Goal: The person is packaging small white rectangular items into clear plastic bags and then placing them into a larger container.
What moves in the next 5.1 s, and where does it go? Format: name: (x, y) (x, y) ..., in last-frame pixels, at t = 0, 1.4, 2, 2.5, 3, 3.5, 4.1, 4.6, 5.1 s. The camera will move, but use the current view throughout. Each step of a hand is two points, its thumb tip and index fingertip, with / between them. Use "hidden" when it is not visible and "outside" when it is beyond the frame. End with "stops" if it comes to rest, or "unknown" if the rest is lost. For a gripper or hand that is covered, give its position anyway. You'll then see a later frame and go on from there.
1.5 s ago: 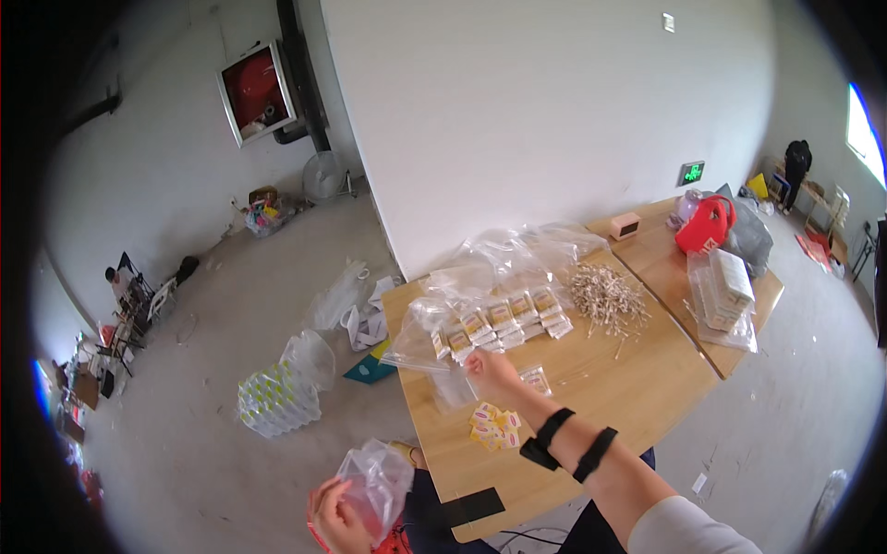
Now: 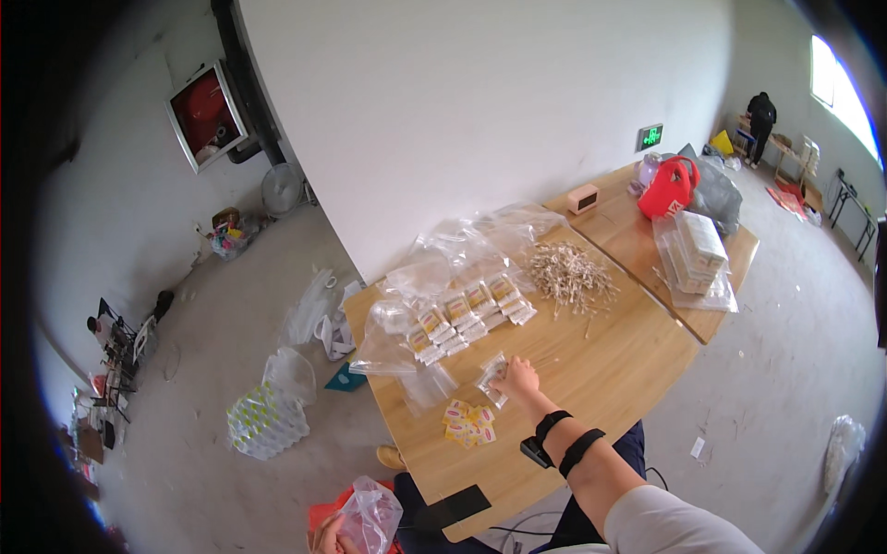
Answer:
large clear zip bag: (369, 517) (391, 529) (496, 477) (539, 474) (565, 499) (574, 500) (570, 496) (532, 495) (500, 486)
small cotton swab packet: (493, 379) (527, 430) (510, 486) (477, 451) (499, 507) (507, 508) (512, 508) (481, 500) (450, 500)
left hand: (339, 534)/(341, 516) (355, 543)/(358, 522) (453, 498)/(469, 461) (615, 523)/(638, 495) (490, 452)/(498, 449) (504, 492)/(507, 450) (480, 472)/(509, 455) (456, 473)/(477, 469) (434, 474)/(443, 461)
right hand: (491, 382)/(511, 364) (525, 440)/(540, 423) (514, 495)/(504, 477) (481, 460)/(476, 442) (510, 510)/(494, 485) (524, 494)/(507, 466) (527, 503)/(514, 466) (500, 501)/(487, 470) (540, 319)/(544, 320)

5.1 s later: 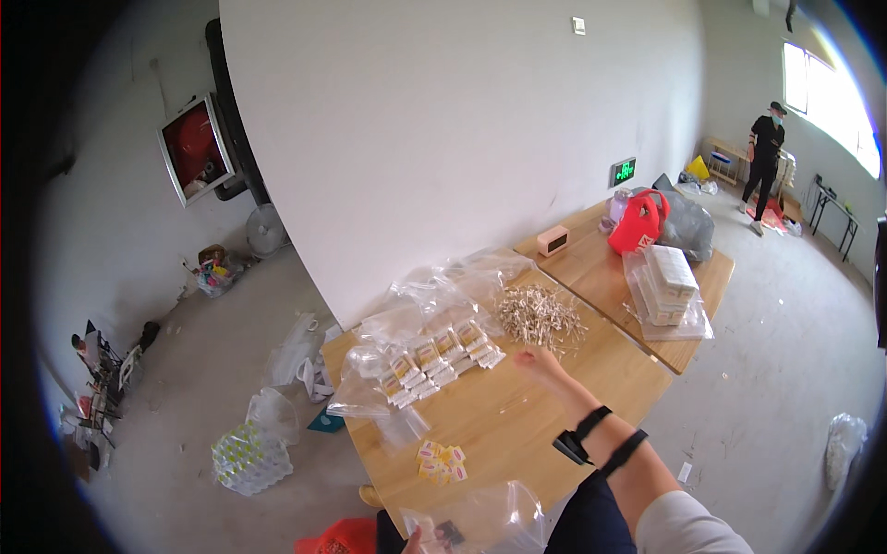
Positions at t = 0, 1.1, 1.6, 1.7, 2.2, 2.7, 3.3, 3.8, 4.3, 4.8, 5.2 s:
small cotton swab packet: (471, 337) (530, 386) (569, 480) (566, 500) (502, 517) (461, 529) (447, 529) (447, 519) (440, 519) hidden hidden
left hand: (411, 510)/(421, 498) (427, 513)/(434, 509) (427, 517)/(431, 514) (427, 515)/(430, 512) (426, 515)/(436, 514) (429, 515)/(444, 513) (425, 520)/(420, 511) (460, 523)/(417, 501) (453, 523)/(416, 501) (454, 529)/(444, 503) (463, 528)/(455, 503)
right hand: (512, 361)/(517, 361) (530, 389)/(546, 377) (563, 484)/(568, 469) (559, 500)/(565, 484) (494, 525)/(487, 519) (462, 528)/(461, 521) (452, 532)/(438, 520) (462, 529)/(451, 522) (450, 527)/(447, 507) (447, 527)/(439, 505) (465, 523)/(455, 504)

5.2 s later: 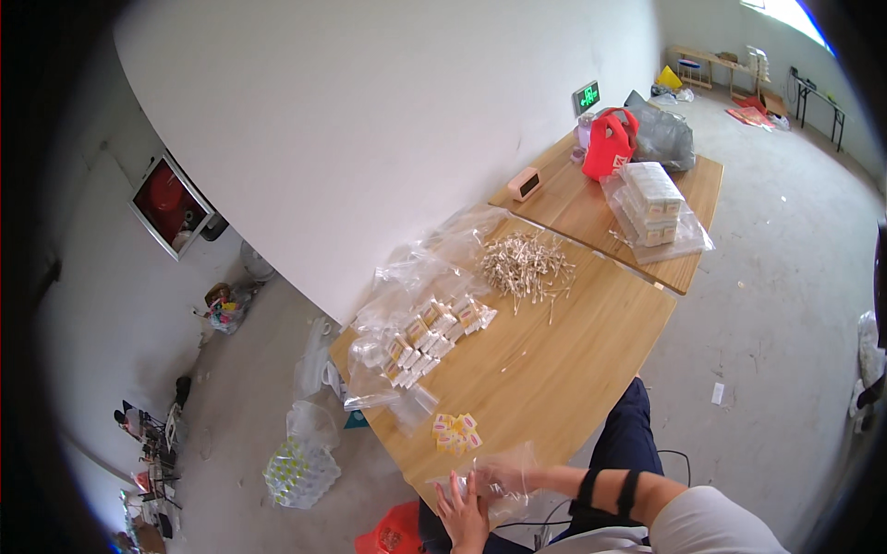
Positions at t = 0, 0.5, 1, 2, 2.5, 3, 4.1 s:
large clear zip bag: (491, 481) (494, 488) (493, 498) (485, 488) (481, 499) (479, 506) (489, 496)
small cotton swab packet: (468, 312) (466, 317) (482, 326) (522, 471) (475, 498) (456, 507) (462, 498)
left hand: (487, 499)/(472, 476) (487, 506)/(472, 485) (489, 509)/(471, 486) (479, 497)/(468, 476) (475, 500)/(461, 480) (540, 520)/(531, 516) (482, 515)/(428, 492)
right hand: (489, 492)/(476, 476) (471, 330)/(484, 312) (491, 345)/(498, 332) (519, 476)/(524, 455) (481, 514)/(462, 502) (485, 514)/(466, 504) (485, 514)/(470, 506)

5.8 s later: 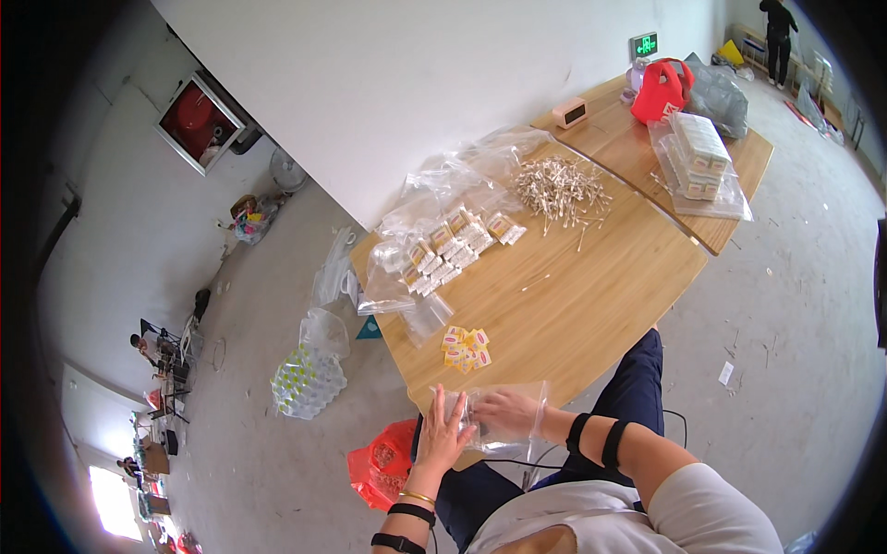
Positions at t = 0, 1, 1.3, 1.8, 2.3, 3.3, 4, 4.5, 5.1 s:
large clear zip bag: (492, 418) (489, 421) (485, 416) (495, 410) (495, 415) (491, 411) (478, 413) (480, 413) (480, 404)
small cotton swab packet: (507, 229) (507, 229) (507, 229) (506, 231) (510, 233) (512, 407) (471, 411) (471, 417) hidden
right hand: (490, 424)/(472, 415) (476, 435)/(466, 417) (522, 417)/(519, 416) (512, 238)/(524, 230) (513, 240)/(532, 232) (508, 417)/(508, 392) (474, 412)/(466, 394) (469, 419)/(466, 395) (482, 431)/(463, 411)

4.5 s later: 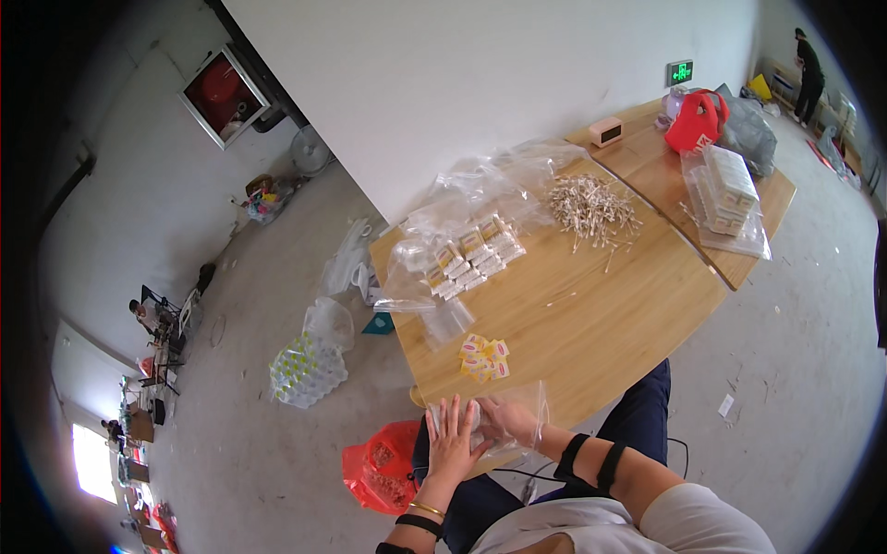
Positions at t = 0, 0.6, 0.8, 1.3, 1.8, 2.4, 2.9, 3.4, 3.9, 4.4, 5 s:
small cotton swab packet: (495, 231) (495, 231) (495, 231) (495, 231) (495, 231) (495, 233) (511, 235) (602, 362) (526, 411) (497, 424) (477, 433)
left hand: (491, 443)/(474, 403) (499, 439)/(489, 405) (503, 440)/(494, 406) (506, 439)/(496, 403) (506, 437)/(489, 405) (511, 444)/(493, 403) (510, 443)/(492, 407) (506, 433)/(492, 402) (502, 430)/(487, 397) (504, 436)/(491, 404) (531, 463)/(513, 444)
right hand: (480, 427)/(478, 403) (490, 440)/(473, 419) (496, 440)/(480, 418) (497, 437)/(484, 416) (543, 390)/(540, 398) (501, 231)/(517, 228) (510, 238)/(522, 243) (604, 371)/(618, 355) (523, 414)/(529, 401) (497, 444)/(483, 429) (489, 439)/(474, 422)

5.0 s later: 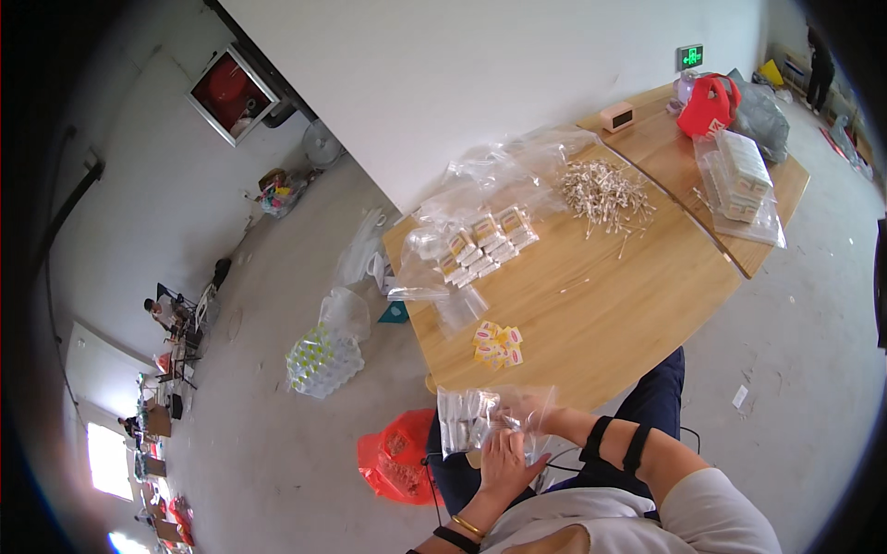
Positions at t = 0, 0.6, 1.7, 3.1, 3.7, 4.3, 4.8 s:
left hand: (543, 452)/(525, 433) (510, 434)/(493, 416) (497, 428)/(465, 394) (479, 420)/(440, 384) (491, 431)/(448, 391) (495, 426)/(470, 393) (490, 422)/(486, 402)
right hand: (502, 428)/(487, 411) (498, 430)/(487, 415) (504, 438)/(498, 424) (518, 430)/(500, 418) (511, 432)/(495, 432) (508, 401)/(496, 391) (629, 347)/(620, 337)

